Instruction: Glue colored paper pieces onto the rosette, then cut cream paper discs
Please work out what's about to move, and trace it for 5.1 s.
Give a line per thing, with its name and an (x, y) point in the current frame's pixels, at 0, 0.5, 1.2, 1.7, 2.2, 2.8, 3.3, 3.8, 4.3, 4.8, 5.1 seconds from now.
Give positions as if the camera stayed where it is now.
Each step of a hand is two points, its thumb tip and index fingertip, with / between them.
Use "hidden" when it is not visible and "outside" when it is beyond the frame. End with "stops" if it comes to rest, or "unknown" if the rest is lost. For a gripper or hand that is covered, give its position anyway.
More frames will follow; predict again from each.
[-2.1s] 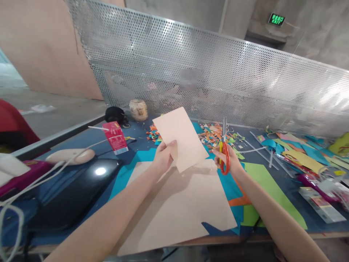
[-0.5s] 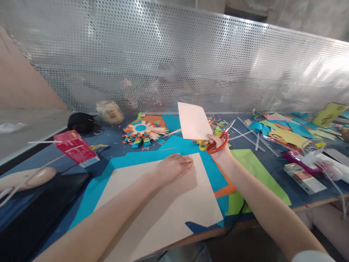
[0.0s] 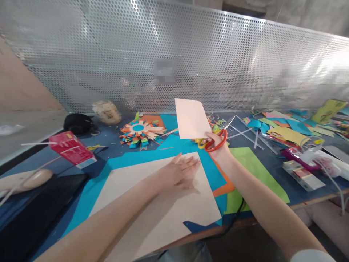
small cream paper rectangle: (193, 119) (192, 120) (193, 120) (197, 115) (202, 111) (199, 112) (200, 110) (199, 111) (198, 112) stops
red and yellow scissors: (218, 138) (218, 138) (219, 137) (222, 135) (228, 130) stops
left hand: (194, 187)/(199, 164) (178, 169)/(178, 151) (180, 158)/(183, 154) (172, 139)/(176, 139) (187, 142)/(177, 143) (175, 155)/(168, 161) unknown
right hand: (209, 127)/(206, 128) (204, 131)/(212, 134) (203, 131)/(213, 135) (211, 123)/(211, 125) (213, 124)/(221, 127) stops

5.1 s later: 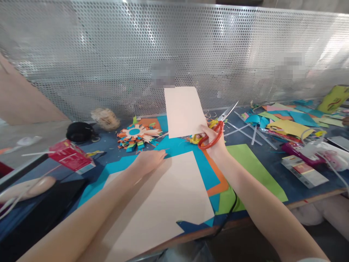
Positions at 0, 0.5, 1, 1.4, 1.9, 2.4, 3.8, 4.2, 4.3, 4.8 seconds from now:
small cream paper rectangle: (184, 112) (186, 111) (186, 110) (186, 112) (180, 115) (150, 157) (149, 166) (148, 165) (145, 159) (133, 130)
red and yellow scissors: (216, 129) (218, 129) (218, 127) (218, 129) (213, 130) (187, 152) (186, 152) (186, 152) (187, 152) (193, 148)
large notched cream paper sheet: (156, 202) (156, 202) (156, 202) (155, 199) (149, 193) (137, 216) (136, 218) stops
right hand: (199, 125)/(209, 127) (200, 124)/(209, 127) (201, 124)/(208, 126) (200, 125)/(208, 125) (195, 129)/(203, 129) (171, 159)/(179, 156) (170, 160)/(177, 156) (170, 159)/(177, 154) (171, 159)/(178, 152) (177, 148)/(186, 148)

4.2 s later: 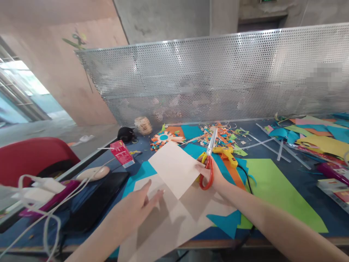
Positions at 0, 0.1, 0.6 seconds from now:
small cream paper rectangle: (175, 168) (174, 163) (166, 138)
red and yellow scissors: (208, 160) (209, 160) (215, 157)
left hand: (157, 194)/(157, 193) (166, 179)/(162, 193) (169, 151)/(166, 159)
right hand: (193, 166)/(199, 161) (195, 165)/(201, 160) (201, 156)/(208, 156)

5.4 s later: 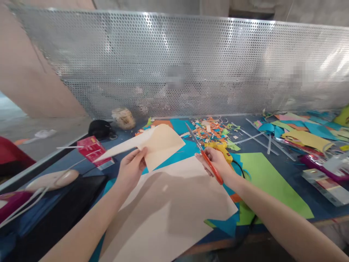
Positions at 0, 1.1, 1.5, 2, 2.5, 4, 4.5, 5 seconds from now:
small cream paper rectangle: hidden (170, 149) (176, 156) (191, 186) stops
red and yellow scissors: (205, 155) (219, 149) (212, 154) (207, 160) (198, 164) (201, 162) stops
right hand: (193, 157)/(205, 160) (218, 150)/(203, 151) (218, 150)/(199, 156) (212, 157)/(195, 165) (203, 162)/(187, 174) (208, 152)/(195, 166) stops

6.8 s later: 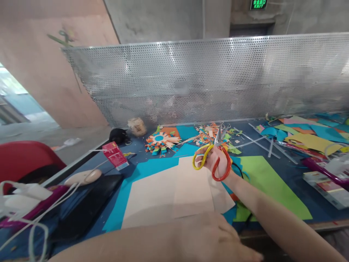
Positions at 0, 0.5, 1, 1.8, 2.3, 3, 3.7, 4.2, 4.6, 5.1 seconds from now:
small cream paper rectangle: (193, 186) (193, 186) (193, 177) (175, 131) (191, 142) (181, 148) (157, 134) (165, 137) stops
red and yellow scissors: (214, 153) (213, 153) (209, 157) (221, 151) (222, 151) (219, 153) (213, 156) (209, 158) stops
right hand: (213, 145)/(205, 151) (207, 148)/(202, 155) (200, 155)/(195, 151) (211, 147)/(212, 148) (208, 147)/(212, 151) (204, 152)/(211, 149) unknown

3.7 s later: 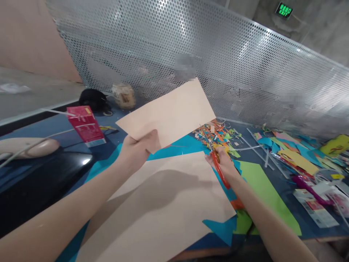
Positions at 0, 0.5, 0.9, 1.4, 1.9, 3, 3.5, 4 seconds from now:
small cream paper rectangle: (170, 116) (183, 123) (186, 124) (187, 125) (186, 126) (184, 128) (188, 131) (191, 135)
red and yellow scissors: (220, 157) (214, 158) (213, 158) (213, 157) (213, 157) (212, 157) (213, 157) hidden
left hand: (160, 130)/(157, 121) (165, 135)/(162, 126) (168, 136)/(163, 125) (167, 136)/(162, 125) (166, 137)/(163, 132) (165, 138)/(162, 144) (168, 141)/(166, 140) (170, 142)/(171, 138)

